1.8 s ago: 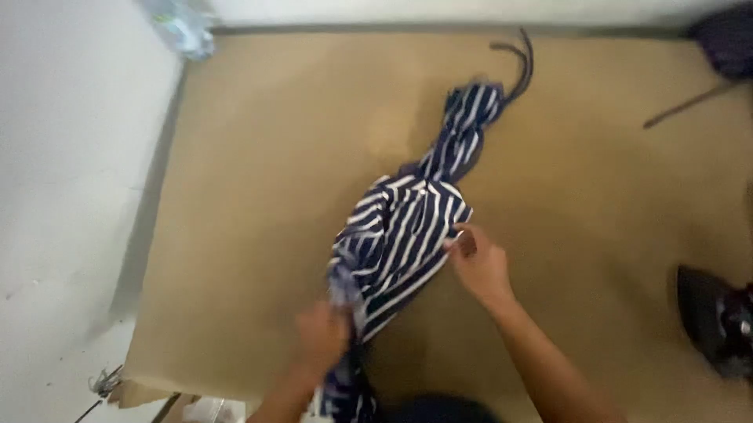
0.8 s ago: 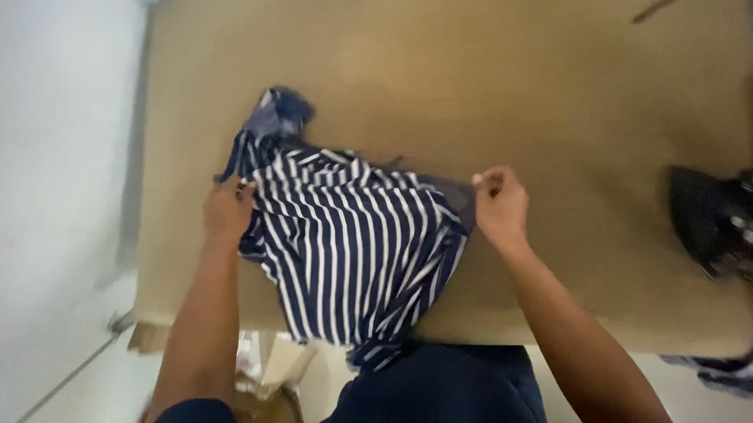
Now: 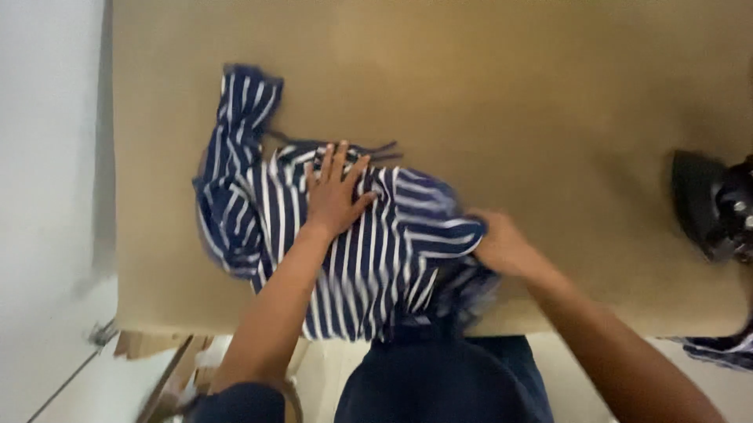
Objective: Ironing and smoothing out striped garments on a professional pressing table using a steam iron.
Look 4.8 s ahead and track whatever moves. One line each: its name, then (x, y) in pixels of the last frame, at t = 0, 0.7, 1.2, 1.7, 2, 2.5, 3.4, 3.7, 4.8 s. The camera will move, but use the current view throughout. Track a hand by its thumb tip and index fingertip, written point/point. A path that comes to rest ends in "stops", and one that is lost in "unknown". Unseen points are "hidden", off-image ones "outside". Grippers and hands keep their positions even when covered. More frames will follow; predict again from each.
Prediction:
navy and white striped long-sleeved garment: (347, 244) (349, 232) (377, 234) (343, 212) (367, 217) (364, 196) (363, 202) (370, 201) (372, 211)
black steam iron with hose: (715, 206) (715, 206) (715, 206) (715, 206) (715, 206) (745, 199) outside stops
left hand: (372, 189)/(365, 156) (325, 165)/(283, 110) (368, 168)/(355, 151) (299, 125)/(286, 104) (376, 178)/(363, 172) (410, 239)/(422, 193) (408, 244)/(424, 190) (412, 247)/(428, 190) (425, 240)/(454, 209)
right hand: (456, 233)/(457, 227) (620, 170)/(643, 154) (596, 151)/(593, 151) (612, 171)/(629, 143) (622, 144)/(639, 134) (710, 115)/(718, 126) (661, 123)/(663, 124) (703, 155)/(714, 156) (694, 218)/(700, 220)

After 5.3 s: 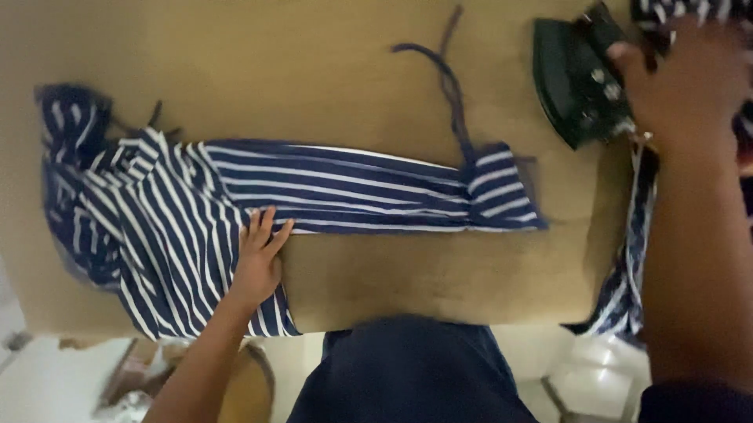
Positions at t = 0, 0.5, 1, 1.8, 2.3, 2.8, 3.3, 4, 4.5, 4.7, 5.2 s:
navy and white striped long-sleeved garment: (200, 223) (200, 223) (200, 223) (222, 228) (234, 233) (244, 218) stops
black steam iron with hose: (588, 80) (506, 150) (325, 239) (363, 176) (182, 138) (284, 224) (483, 195) (485, 95) outside outside (309, 42)
left hand: (269, 253)/(290, 222) (269, 259)/(280, 223) (215, 203)/(215, 177) (160, 158)/(159, 149) (107, 152)/(100, 152) (152, 228)/(165, 239) (286, 218)/(295, 213) outside (306, 240)/(287, 221) (291, 270)/(258, 244) (274, 294)/(243, 254)
right hand: (615, 54)/(665, 37) (547, 172)/(553, 140) (287, 251)/(313, 223) (333, 174)/(365, 154) (135, 147)/(166, 125) (239, 226)/(274, 214) (459, 184)/(494, 175) (440, 92)/(473, 90) outside outside (237, 72)/(237, 29)

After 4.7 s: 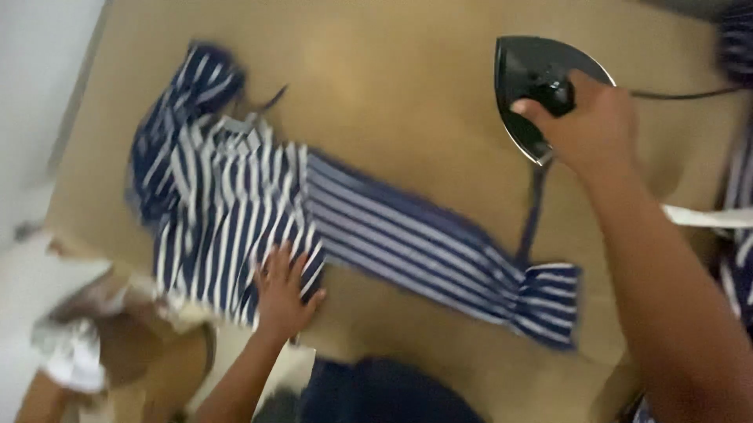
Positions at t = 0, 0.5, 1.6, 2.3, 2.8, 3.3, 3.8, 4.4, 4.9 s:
navy and white striped long-sleeved garment: (265, 211) (265, 211) (510, 317) (482, 307) (469, 310) (495, 317) (488, 317) (493, 315) (461, 322)
black steam iron with hose: (547, 94) (444, 112) stops
left hand: (323, 290)/(305, 252) (304, 308)/(291, 257) (242, 181)/(230, 171) (206, 225)/(199, 214) (191, 209)/(197, 213) (202, 217)/(197, 221) (183, 230)/(183, 228) (186, 219)/(189, 226) (191, 219)/(192, 222)
right hand: (518, 104)/(569, 101) (371, 111)/(394, 82) unknown

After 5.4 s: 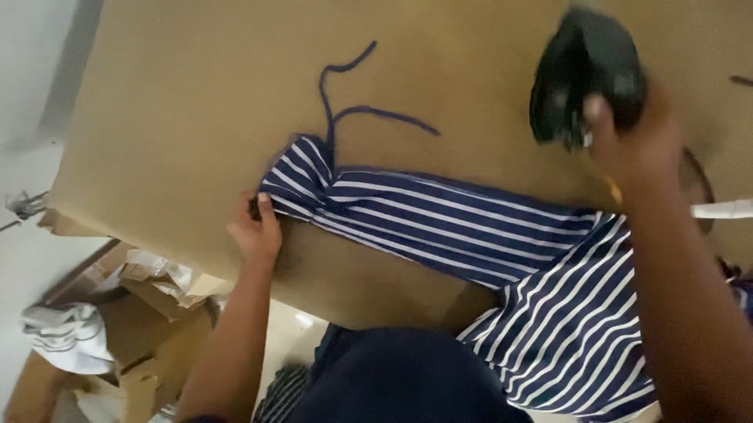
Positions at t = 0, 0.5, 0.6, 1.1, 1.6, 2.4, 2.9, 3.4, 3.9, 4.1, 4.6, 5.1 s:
navy and white striped long-sleeved garment: (571, 288) (590, 290) (583, 291) (556, 287) (556, 287) (556, 287) (556, 287) (556, 287) (534, 292) (539, 284) (551, 293) (551, 293)
black steam iron with hose: (585, 80) (448, 260) (420, 256) (281, 209) (437, 252) (364, 190) (327, 73) (339, 79) (335, 179) (334, 169) (344, 44) (358, 115)
left hand: (262, 193)/(263, 196) (253, 201)/(242, 195) (250, 204)/(241, 194) (203, 271)/(194, 265) (313, 296)/(317, 294) (325, 86)/(332, 77) (195, 19)/(208, 30) (235, 48)/(226, 47) outside (338, 1)/outside outside (257, 6)/(254, 11)
right hand: (591, 103)/(626, 75) (420, 280)/(446, 252) (384, 271)/(411, 241) (223, 224)/(257, 204) (390, 257)/(425, 244) (318, 213)/(345, 196) (275, 47)/(304, 35) (293, 69)/(334, 60) (286, 172)/(318, 162) (285, 159)/(317, 152) outside (320, 92)/(354, 81)

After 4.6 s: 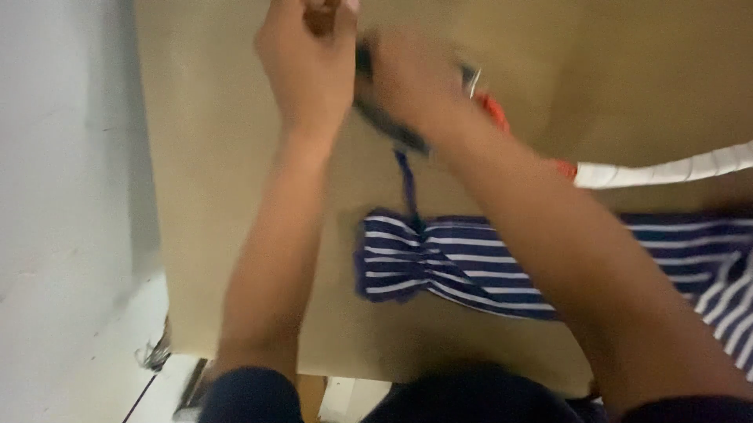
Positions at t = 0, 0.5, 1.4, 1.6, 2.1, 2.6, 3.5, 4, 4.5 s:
navy and white striped long-sleeved garment: (694, 270) (694, 270) (694, 270) (694, 270) (694, 270) (694, 270) (604, 393) outside (687, 308)
black steam iron with hose: (406, 94) (450, 168) (483, 229) (490, 242) (556, 264) (745, 65) outside stops
left hand: (354, 7)/(348, 22) (323, 104)/(321, 111) (405, 275)/(401, 264) (357, 297)/(359, 288) (404, 309)/(417, 295) (600, 259)/(609, 230) (273, 297)/(265, 288) (378, 272)/(365, 261) (486, 377)/(476, 372)
right hand: (350, 83)/(380, 50) (433, 176)/(459, 144) unknown

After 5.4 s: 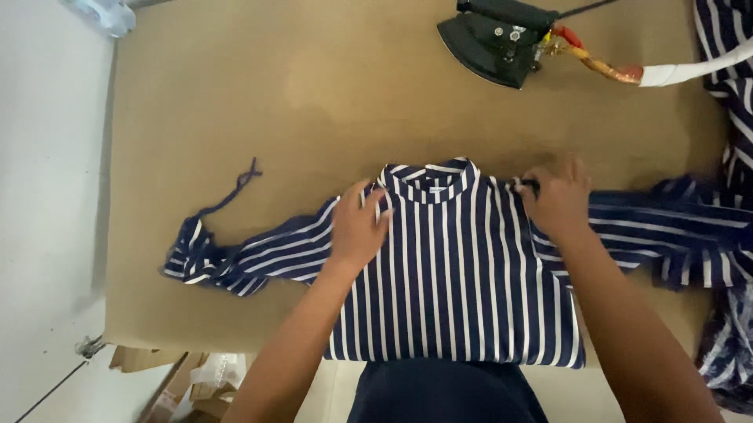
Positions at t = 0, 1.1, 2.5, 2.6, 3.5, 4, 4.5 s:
navy and white striped long-sleeved garment: (447, 270) (474, 224) (379, 272) (379, 271) (328, 251) (277, 219) (277, 219)
black steam iron with hose: (497, 41) hidden (495, 173) (495, 173) (392, 198) (322, 145) (389, 184)
left hand: (390, 208)/(384, 192) (470, 166)/(467, 159) (328, 195)/(327, 196) (326, 196)/(328, 197) (313, 211)/(311, 198) (288, 220)/(289, 222) (357, 283)/(359, 276)

